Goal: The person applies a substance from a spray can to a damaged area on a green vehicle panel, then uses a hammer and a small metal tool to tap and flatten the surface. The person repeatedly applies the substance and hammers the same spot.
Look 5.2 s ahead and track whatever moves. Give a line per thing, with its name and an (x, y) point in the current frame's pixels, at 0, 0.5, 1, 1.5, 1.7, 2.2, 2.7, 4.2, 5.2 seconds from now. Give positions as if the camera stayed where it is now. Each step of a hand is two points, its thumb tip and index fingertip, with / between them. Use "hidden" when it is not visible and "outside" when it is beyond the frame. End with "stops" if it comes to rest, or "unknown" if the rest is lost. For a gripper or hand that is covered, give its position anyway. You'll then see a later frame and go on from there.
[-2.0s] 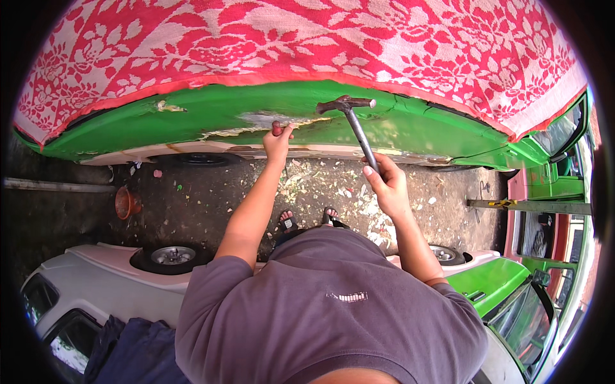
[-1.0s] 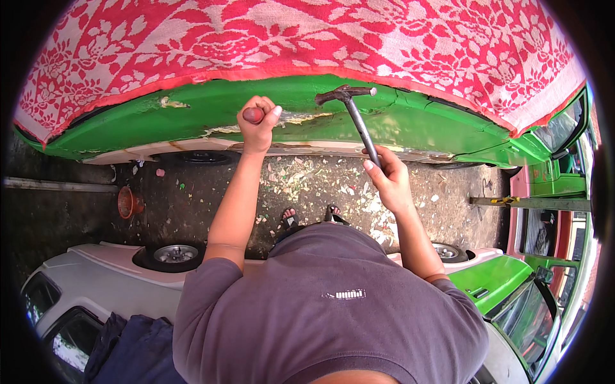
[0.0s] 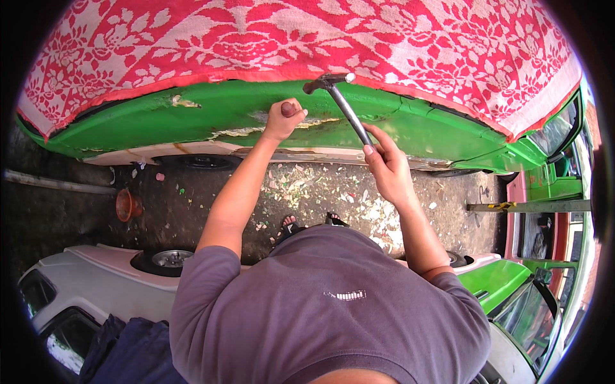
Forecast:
metal hammer: (347, 109) (337, 108) (324, 112) (321, 113) (322, 112) (314, 117) (316, 114) (355, 102) (362, 114)
red-handled chisel tool: (287, 110) (294, 114) (294, 112) (291, 113) (291, 112) (290, 114) (290, 114) (286, 115) (315, 160)
left hand: (304, 113)/(294, 117) (311, 116)/(299, 120) (309, 115)/(298, 118) (307, 114)/(297, 119) (306, 113)/(295, 119) (304, 113)/(295, 119) (306, 115)/(296, 121) (306, 114)/(295, 119) (328, 157)/(318, 156)
right hand: (366, 149)/(363, 130) (361, 147)/(357, 116) (357, 149)/(351, 119) (350, 145)/(341, 121) (352, 146)/(346, 120) (341, 147)/(331, 120) (346, 151)/(337, 123) (368, 140)/(369, 116) (376, 155)/(377, 131)

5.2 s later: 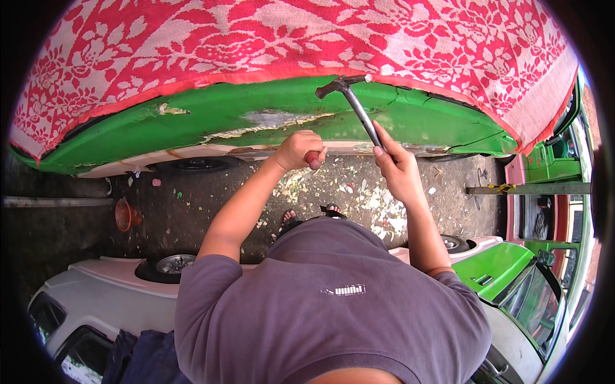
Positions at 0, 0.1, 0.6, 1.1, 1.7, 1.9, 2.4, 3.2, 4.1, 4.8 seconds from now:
metal hammer: (358, 109) (361, 117) (365, 161) (358, 149) (372, 150) (384, 141) (375, 136) (385, 154) (345, 116) (358, 124)
red-handled chisel tool: (312, 158) (311, 161) (317, 137) (320, 127) (326, 153) (319, 155) (307, 148) (318, 164) (301, 108) (244, 126)
left hand: (325, 154)/(314, 155) (323, 159)/(315, 158) (329, 136)/(319, 135) (330, 129)/(320, 129) (333, 149)/(325, 151) (328, 151)/(316, 151) (316, 140)/(305, 144) (330, 156)/(316, 159) (313, 113)/(302, 116) (267, 118)/(257, 128)
right hand: (375, 151)/(374, 126) (378, 159)/(377, 134) (384, 197)/(383, 174) (374, 183)/(373, 158) (379, 184)/(381, 161) (386, 180)/(391, 156) (381, 176)/(384, 152) (387, 189)/(392, 166) (365, 154)/(361, 128) (338, 145)/(350, 156)

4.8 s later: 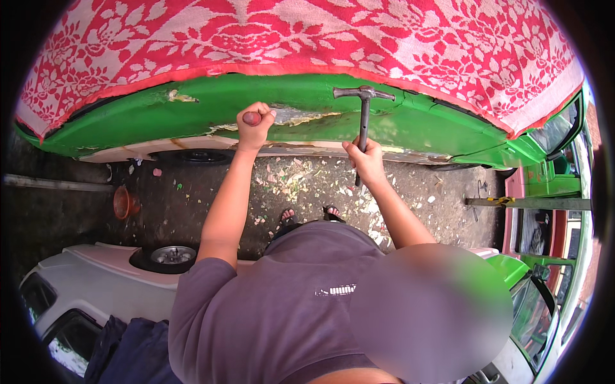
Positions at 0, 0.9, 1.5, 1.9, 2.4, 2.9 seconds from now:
metal hammer: (364, 125) (328, 128) stops
red-handled chisel tool: (252, 119) (255, 145) (250, 147) (252, 150) (250, 150) (243, 135)
left hand: (274, 113)/(264, 122) (265, 145)/(257, 151) (260, 148)/(254, 153) (260, 151)/(254, 154) (259, 150)/(252, 155) (255, 133)/(247, 140)
right hand: (343, 144)/(354, 156) (312, 119)/(306, 128) (310, 120)/(306, 129) (308, 122)/(309, 130) (309, 121)/(312, 128) (309, 127)/(312, 133)

